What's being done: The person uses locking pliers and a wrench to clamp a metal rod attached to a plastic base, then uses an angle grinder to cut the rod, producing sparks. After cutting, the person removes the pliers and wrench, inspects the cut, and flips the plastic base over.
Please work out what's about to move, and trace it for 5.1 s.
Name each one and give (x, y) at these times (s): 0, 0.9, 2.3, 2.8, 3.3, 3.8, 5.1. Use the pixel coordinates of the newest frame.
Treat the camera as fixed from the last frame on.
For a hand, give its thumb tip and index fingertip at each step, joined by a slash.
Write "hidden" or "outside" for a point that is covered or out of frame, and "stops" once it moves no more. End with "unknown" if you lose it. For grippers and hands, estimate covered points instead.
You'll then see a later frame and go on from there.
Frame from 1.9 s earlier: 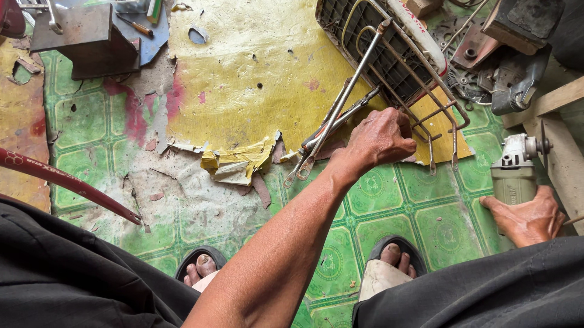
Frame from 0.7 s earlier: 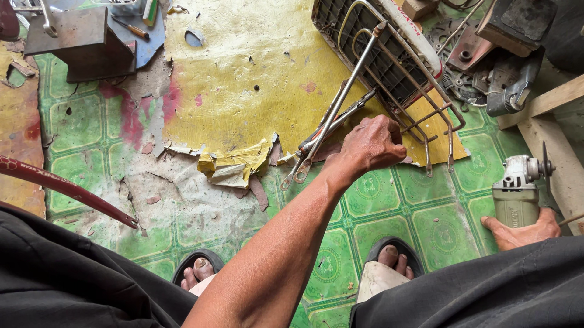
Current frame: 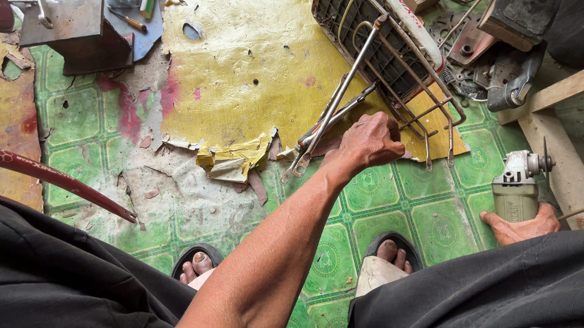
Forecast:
angle grinder: (516, 189) (515, 188) (493, 185) (493, 185) (486, 181) stops
metal wire bicycle rack: (399, 71) (399, 71) (401, 70) (401, 69) (401, 67) (387, 60) (363, 41)
seat pad with black plastic base: (377, 42) (377, 43) (382, 37) (380, 38) (379, 33) (361, 30) (337, 31)
locking pliers: (336, 116) (336, 116) (336, 116) (336, 116) (336, 116) hidden (354, 109)
left hand: (397, 149)/(392, 143) (406, 157)/(391, 147) (367, 41)/(369, 34) (369, 60)/(358, 58) (368, 60)/(358, 65) (366, 29)/(362, 39) outside/(345, 14)
right hand: (485, 217)/(533, 214) (485, 218)/(530, 214) (463, 214)/(521, 209) (480, 213)/(519, 216) (430, 95)/(463, 64) (418, 72)/(426, 68) (346, 112)/(348, 114)

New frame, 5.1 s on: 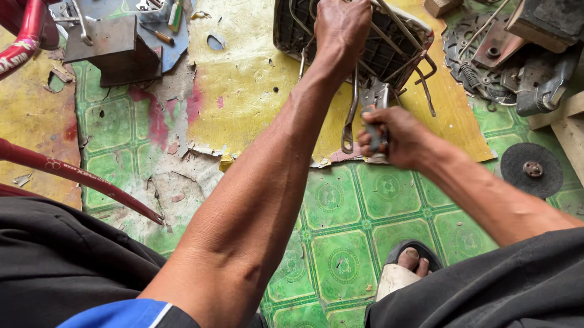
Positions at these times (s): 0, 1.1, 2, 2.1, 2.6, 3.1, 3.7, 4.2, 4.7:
metal wire bicycle rack: (383, 46) (372, 74) (373, 86) (373, 85) (372, 85) (365, 86) (368, 84) (368, 83) (361, 79)
seat pad with black plastic base: (356, 36) (329, 83) stops
locking pliers: (375, 117) (423, 139) (405, 162) (408, 160) (434, 112) (407, 61) (418, 74) (404, 140) (373, 155)
left hand: outside/(365, 19) (357, 106)/(369, 59) (342, 109)/(370, 69) (341, 110)/(369, 69) (344, 115)/(368, 69) (344, 115)/(369, 71) (345, 116)/(370, 75) (344, 110)/(357, 86) (338, 30)/(339, 31)
right hand: (366, 117)/(368, 119) (428, 132)/(401, 146) (402, 174)/(405, 177) (405, 170)/(408, 173) (440, 142)/(449, 94) (394, 36)/(419, 32) (417, 54)/(438, 45) (401, 152)/(415, 128) (391, 162)/(393, 138)

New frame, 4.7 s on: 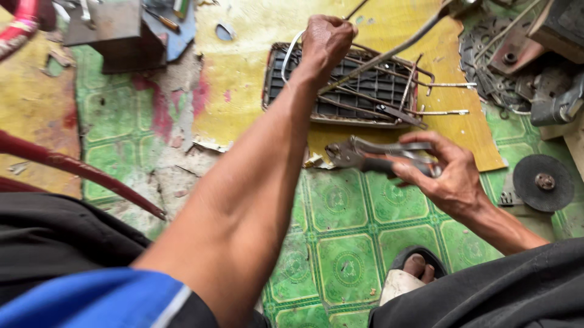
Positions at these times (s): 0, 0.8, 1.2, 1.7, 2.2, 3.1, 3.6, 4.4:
metal wire bicycle rack: (370, 77) (354, 76) stops
locking pliers: (381, 158) (361, 170) (338, 151) (339, 152) (338, 152) (337, 155) (332, 154) (343, 154)
left hand: (351, 26)/(351, 26) (330, 117)/(319, 137) (353, 137)/(353, 162) (355, 144)/(348, 154) (362, 151)/(348, 162) (369, 156)/(347, 172) (361, 153)/(344, 173) (356, 144)/(352, 167)
right hand: (400, 166)/(403, 141) (371, 154)/(382, 178) (363, 148)/(359, 166) (365, 193)/(367, 171) (366, 198)/(376, 184) (364, 203)/(375, 195) (364, 203)/(374, 195) (365, 145)/(357, 169)

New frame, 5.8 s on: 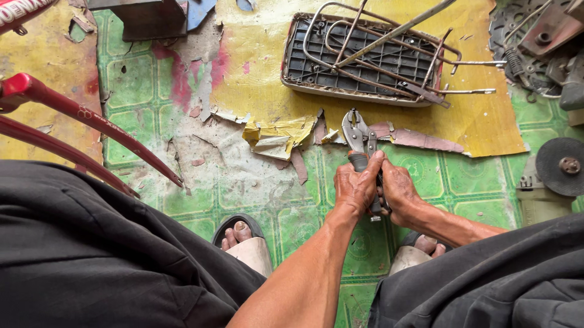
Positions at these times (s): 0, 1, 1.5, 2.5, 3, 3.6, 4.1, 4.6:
metal wire bicycle rack: (376, 50) (376, 50) (376, 50) (377, 50) (371, 51) (372, 56) (419, 63) (406, 16)
locking pliers: (364, 159) (328, 144) (336, 163) stops
small flat metal bracket: (426, 95) (423, 94) (419, 90) (377, 146) stops
left hand: (381, 153)/(378, 174) (344, 146)/(320, 156) (377, 77)/(353, 48) (397, 40)/(388, 50) (331, 90)/(313, 71) (324, 90)/(295, 78) (326, 83)/(293, 75) (375, 15)/(392, 29)
right hand: (385, 154)/(374, 177) (431, 106)/(440, 96) (434, 103)/(443, 97) (427, 77)/(430, 65) (377, 65)/(379, 41) (380, 26)/(374, 34) outside outside

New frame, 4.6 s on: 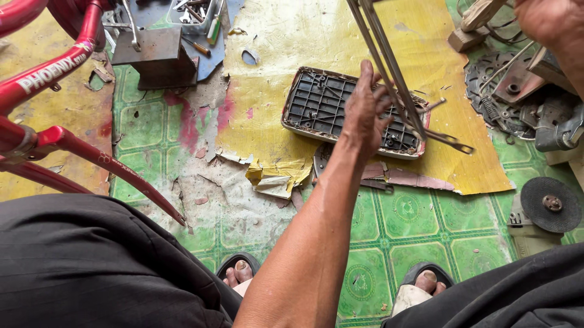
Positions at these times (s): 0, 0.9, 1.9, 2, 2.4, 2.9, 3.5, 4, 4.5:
metal wire bicycle rack: (392, 68) (413, 59) (397, 27) (387, 30) (352, 42) (411, 52) stops
seat pad with black plastic base: (354, 113) (354, 113) (358, 120) (360, 122) (362, 124) (371, 84) (378, 95) (385, 102) (385, 101)
left hand: (365, 68)/(381, 79) (349, 41)/(363, 48) (326, 112)/(304, 125) (327, 115)/(300, 129) (329, 124)/(314, 138) (341, 53)/(322, 48) (360, 62)/(334, 44) (369, 73)/(348, 48) (373, 73)/(350, 50)
right hand: (483, 5)/(456, 19) outside/(430, 37) (398, 19)/(412, 19) (392, 22)/(407, 21) (392, 37)/(406, 34) (410, 60)/(410, 56) (396, 139)/(401, 133) (398, 139)/(401, 138) (378, 165)/(385, 157)

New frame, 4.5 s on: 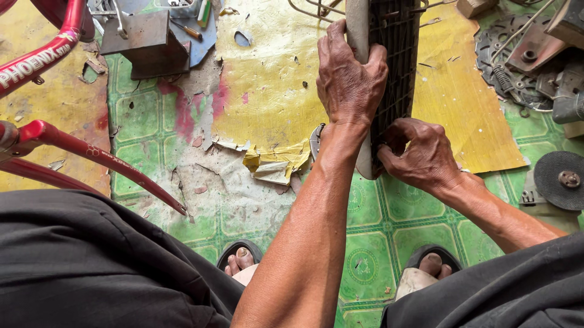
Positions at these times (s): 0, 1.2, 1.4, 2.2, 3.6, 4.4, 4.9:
seat pad with black plastic base: (385, 77) (374, 82) (375, 84) (367, 85) (378, 77) (371, 76) (403, 37)
left hand: (372, 47)/(347, 23) (368, 54)/(333, 35) (371, 54)/(335, 34) (356, 58)/(320, 43) (309, 72)/(322, 65) (307, 73)/(320, 61) (328, 9)/outside
right hand: (381, 147)/(388, 138) (383, 145)/(390, 136) (384, 142)/(390, 137) (406, 131)/(413, 123) (453, 77)/(468, 52) (433, 106)/(459, 68) (459, 30)/(441, 35)

